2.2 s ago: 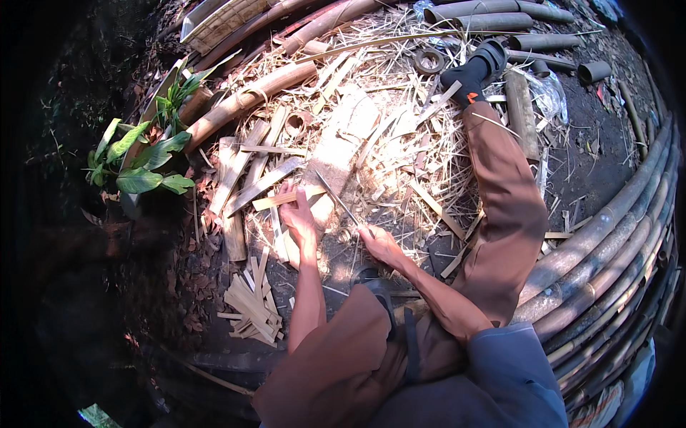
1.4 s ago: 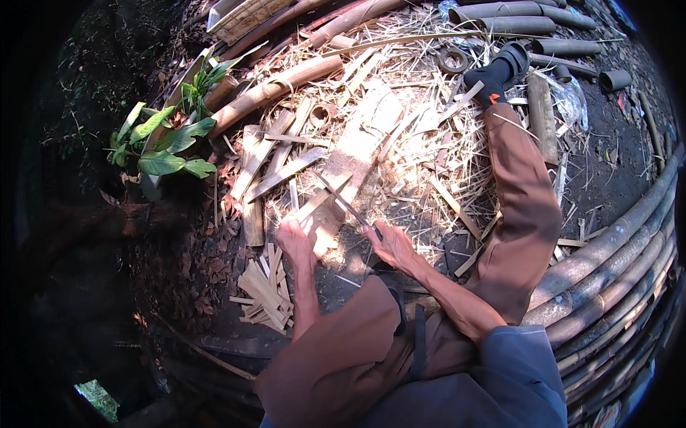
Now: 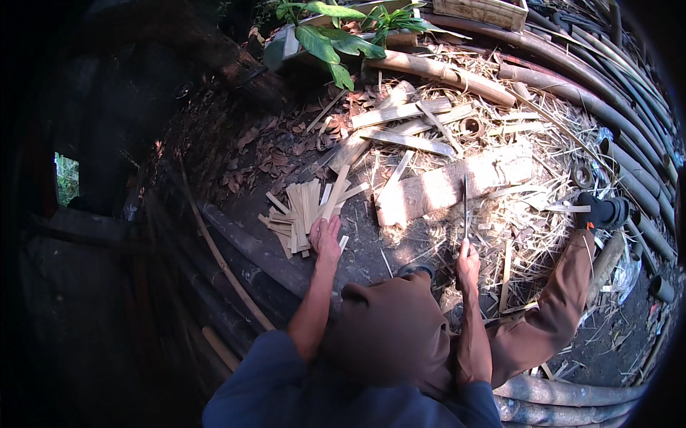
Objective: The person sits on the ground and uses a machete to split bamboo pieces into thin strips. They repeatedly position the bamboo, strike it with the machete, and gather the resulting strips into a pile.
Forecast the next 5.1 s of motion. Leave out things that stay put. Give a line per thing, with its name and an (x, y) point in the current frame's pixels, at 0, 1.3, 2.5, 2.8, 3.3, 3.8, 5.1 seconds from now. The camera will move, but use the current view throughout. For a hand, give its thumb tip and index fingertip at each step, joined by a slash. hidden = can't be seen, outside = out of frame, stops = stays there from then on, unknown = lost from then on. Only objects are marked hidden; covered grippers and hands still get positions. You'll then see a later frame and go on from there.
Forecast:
machete: (465, 219) (426, 223) (494, 202) (491, 227) (487, 199) (478, 188) (471, 185)
thin bamboo strip: hidden (419, 206) (420, 221) (431, 180) (432, 167) (459, 190) (464, 193)
left hand: (322, 218)/(323, 215) (402, 203)/(396, 201) (415, 226)/(417, 214) (401, 168)/(430, 177) (434, 157)/(433, 159) (464, 196)/(463, 186) (455, 190)/(468, 187)
right hand: (467, 240)/(460, 254) (435, 254)/(443, 261) (497, 232)/(495, 239) (483, 255)/(477, 265) (473, 241)/(486, 225) (485, 206)/(476, 199) (477, 205)/(462, 214)

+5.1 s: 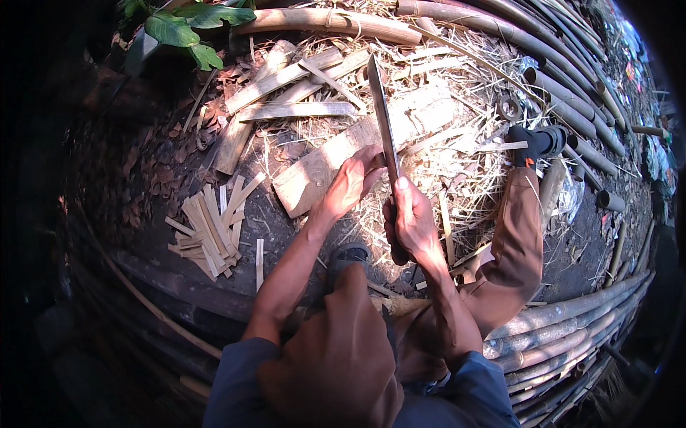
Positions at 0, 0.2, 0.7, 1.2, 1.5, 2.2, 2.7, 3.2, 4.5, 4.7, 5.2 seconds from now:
machete: (388, 155) (386, 146) (381, 142) (392, 138) (382, 135) (370, 162) (374, 152) (378, 163) (382, 207) (366, 198) (375, 177)
thin bamboo strip: (378, 162) (378, 159) (375, 158) (339, 178) (332, 178) (371, 121) (388, 111) (401, 119) (321, 141) (324, 141) (332, 146)
left hand: (366, 162)/(381, 150) (369, 161)/(382, 144) (382, 166)/(382, 146) (325, 209)/(315, 186) (315, 209)/(310, 193) (392, 128)/(379, 108) (410, 116)/(391, 112) (416, 125)/(404, 119) (295, 129)/(284, 147) (305, 127)/(298, 149) (307, 135)/(306, 153)
right hand: (401, 180)/(382, 192) (396, 182)/(390, 165) (391, 185)/(388, 165) (402, 171)/(405, 151) (393, 177)/(399, 157) (359, 177)/(374, 151) (377, 172)/(384, 168) (380, 183)/(384, 176) (382, 247)/(392, 247) (369, 237)/(379, 236) (380, 201)/(378, 213)

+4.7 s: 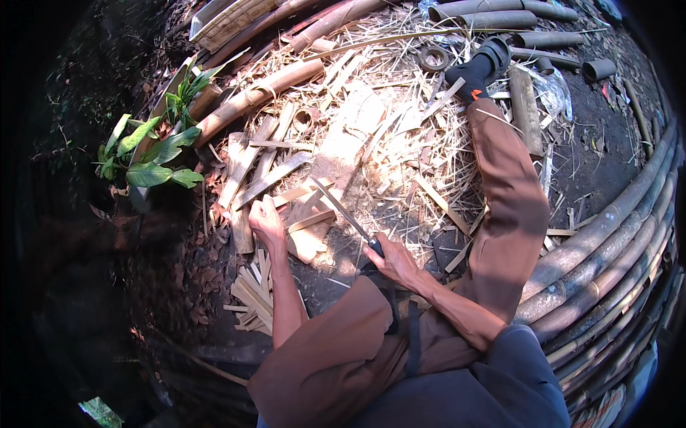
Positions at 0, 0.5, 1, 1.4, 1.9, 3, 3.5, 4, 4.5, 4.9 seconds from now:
machete: (349, 219) (350, 198) (354, 198) (366, 193) (340, 206) (361, 194) (365, 198) (342, 212) (355, 211) (332, 180)
thin bamboo strip: (295, 194) (304, 193) (305, 182) (318, 183) (305, 200) (265, 240) (261, 280) hidden hidden hidden
thin bamboo strip: (309, 221) (309, 221) (309, 221) (309, 221) (309, 221) (309, 221) (309, 221) (290, 212) (302, 203) (320, 190)
left hand: (269, 193)/(273, 212) (273, 199)/(282, 211) (289, 179)/(294, 185) (314, 200)/(316, 194) (279, 225)/(280, 218) (254, 280)/(257, 272) (277, 228)/(274, 239) (261, 221)/(259, 213) (290, 205)/(280, 195) (323, 192)/(321, 192)
right hand: (367, 250)/(379, 244) (362, 215)/(372, 224) (370, 217)/(376, 226) (385, 225)/(379, 216) (359, 230)/(372, 231) (379, 211)/(388, 221) (387, 224)/(384, 218) (363, 239)/(369, 233) (370, 232)/(380, 237) (348, 210)/(349, 187)

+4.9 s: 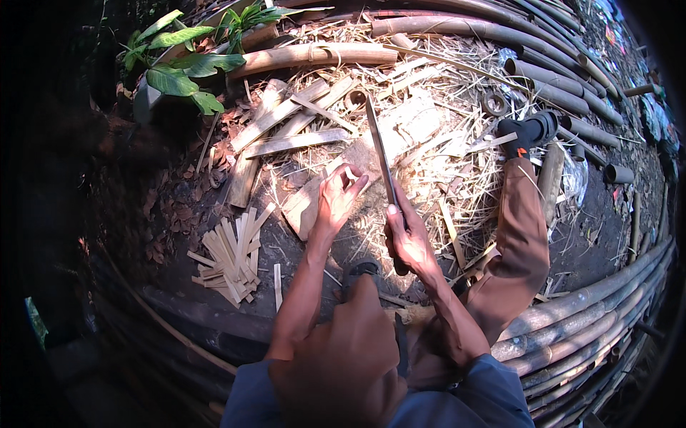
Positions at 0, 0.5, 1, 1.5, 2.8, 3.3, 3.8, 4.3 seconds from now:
machete: (384, 171) (381, 175) (380, 174) (366, 158) (347, 139) (353, 171) (348, 182) (323, 180)
thin bamboo strip: (352, 174) (372, 185) (374, 185) (365, 177) (336, 181) (345, 190) (348, 181) (356, 182)
left hand: (362, 177)/(358, 177) (359, 182)/(375, 181) (363, 182)/(380, 181) (354, 175)/(371, 168) (317, 237)/(315, 226) (320, 226)/(322, 222) (327, 166)/(332, 188) (330, 175)/(333, 190)
right hand: (392, 207)/(394, 184) (393, 198)/(377, 208) (391, 200)/(381, 215) (375, 198)/(375, 178) (367, 177)/(372, 165) (365, 193)/(367, 205) (360, 203)/(365, 211) (350, 213)/(349, 214)

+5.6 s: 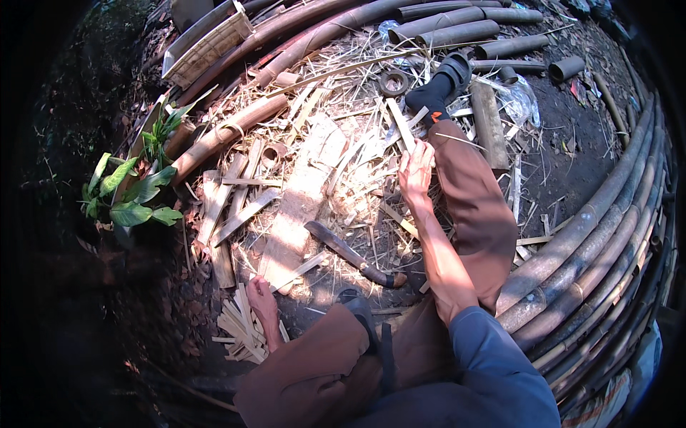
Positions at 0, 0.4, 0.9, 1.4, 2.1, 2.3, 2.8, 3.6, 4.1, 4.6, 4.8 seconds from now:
machete: (352, 255) (352, 255) (352, 255) (347, 246) (293, 255) (304, 248) (314, 210) (301, 249) (274, 260) (304, 247) (298, 252)
flat bamboo slat: (402, 126) (326, 171) (299, 243) (264, 242) (267, 250) (270, 246) (305, 282) (273, 256) (275, 245) stops
left hand: (260, 280)/(259, 277) (288, 228)/(284, 219) (285, 235)/(287, 226) (246, 247)/(249, 238) (255, 255)/(267, 251) (260, 249)/(269, 245) (314, 253)/(318, 262) (255, 266)/(265, 266) (255, 257)/(265, 252) stops
right hand: (405, 157)/(414, 147) (359, 196)/(359, 196) (332, 246)/(342, 256) (364, 269)/(370, 241) (324, 272)/(330, 268) (334, 265)/(339, 260) (311, 235)/(321, 236) (327, 265)/(326, 247) (311, 290)/(307, 274) (328, 271)/(326, 260) (327, 273)/(326, 262)

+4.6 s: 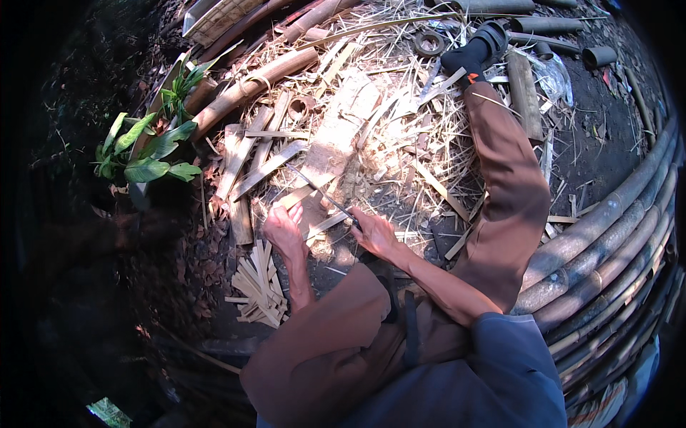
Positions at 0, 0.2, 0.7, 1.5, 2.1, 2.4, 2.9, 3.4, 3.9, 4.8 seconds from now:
machete: (330, 200) (323, 205) (354, 196) (350, 190) (345, 206) (345, 206) (338, 202) (360, 201) (343, 202) (344, 193)
thin bamboo strip: (328, 223) (328, 223) (328, 223) (328, 223) (328, 223) (328, 223) (328, 223) (331, 223) (287, 200) (296, 194)
flat bamboo slat: (298, 196) (299, 193) (299, 189) (307, 199) (333, 209) (344, 212) (299, 248) hidden hidden hidden
left hand: (279, 208)/(289, 203) (277, 210)/(286, 206) (273, 203)/(281, 197) (283, 208)/(286, 205) (310, 242)/(299, 234) (344, 219)/(345, 230) (298, 260)/(305, 271) (297, 234)/(299, 243) (266, 207)/(262, 205) (305, 188)/(288, 183)
right hand: (354, 228)/(353, 216) (353, 230)/(352, 218) (372, 223)/(377, 212) (373, 215)/(377, 204) (341, 180)/(337, 192) (344, 177)/(344, 192) (337, 210)/(346, 210) (384, 228)/(381, 206) (365, 224)/(379, 227) (363, 215)/(375, 221)

